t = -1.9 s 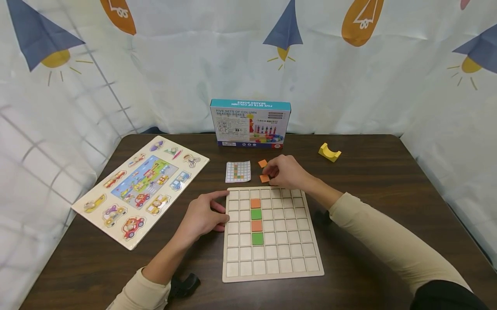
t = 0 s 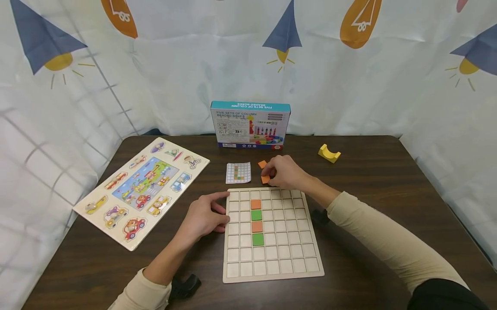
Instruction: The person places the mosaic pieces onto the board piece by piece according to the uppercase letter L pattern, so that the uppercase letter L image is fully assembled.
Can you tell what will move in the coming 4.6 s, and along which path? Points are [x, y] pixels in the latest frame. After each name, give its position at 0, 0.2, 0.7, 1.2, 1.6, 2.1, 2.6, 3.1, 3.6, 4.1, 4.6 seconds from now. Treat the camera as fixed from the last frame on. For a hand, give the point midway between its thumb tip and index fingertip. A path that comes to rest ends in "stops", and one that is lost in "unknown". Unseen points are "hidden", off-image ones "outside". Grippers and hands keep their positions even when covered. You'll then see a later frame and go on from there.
orange square mosaic tile: [266, 179] [266, 179] [267, 182] [268, 188] [269, 196] [268, 208] [265, 224] [263, 237] [261, 246] [259, 251] [258, 252]
right hand: [258, 181] [258, 182] [259, 185] [260, 190] [260, 198] [260, 212] [256, 227] [253, 241] [253, 249] [251, 255] [250, 256]

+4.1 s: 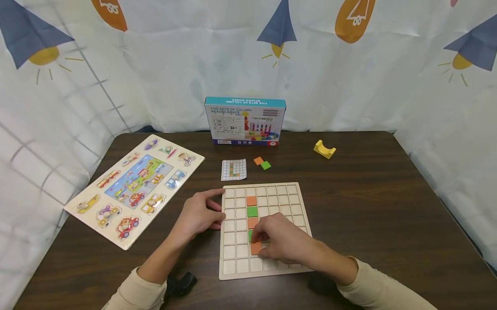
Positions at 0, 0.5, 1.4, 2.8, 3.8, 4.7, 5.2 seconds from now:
right hand: [248, 253] [246, 253] [246, 254] [257, 212] [260, 169] stops

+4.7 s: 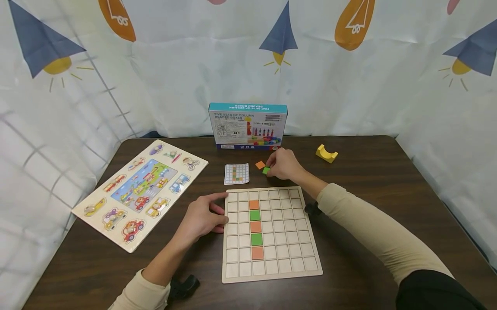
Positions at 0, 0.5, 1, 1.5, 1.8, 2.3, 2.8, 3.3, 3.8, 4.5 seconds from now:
green square mosaic tile: [266, 171] [270, 173] [271, 176] [270, 180] [271, 184] [272, 192] [273, 200] [272, 210] [272, 224] [271, 239]
right hand: [260, 173] [263, 175] [264, 178] [264, 183] [264, 187] [264, 196] [265, 204] [265, 213] [266, 227] [266, 244]

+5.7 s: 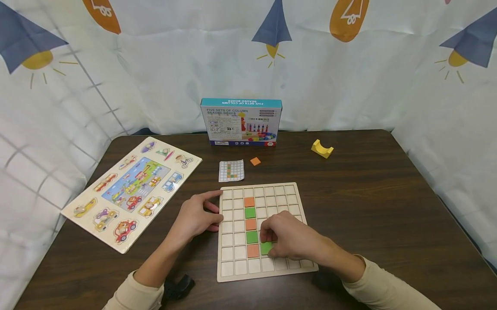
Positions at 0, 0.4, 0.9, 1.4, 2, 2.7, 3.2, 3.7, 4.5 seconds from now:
right hand: [262, 253] [261, 253] [259, 252] [259, 233] [257, 177] [249, 165] [247, 164] [248, 164] [254, 165]

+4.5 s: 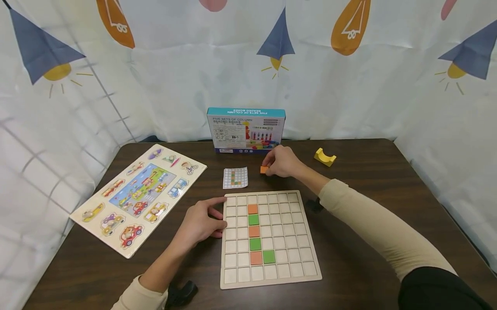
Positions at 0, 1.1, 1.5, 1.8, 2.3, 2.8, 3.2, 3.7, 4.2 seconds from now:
orange square mosaic tile: [264, 170] [270, 181] [275, 190] [277, 198] [280, 211] [283, 224] [284, 232] [285, 239] hidden
right hand: [257, 171] [264, 184] [269, 194] [272, 201] [274, 215] [278, 228] [279, 236] [282, 243] unknown

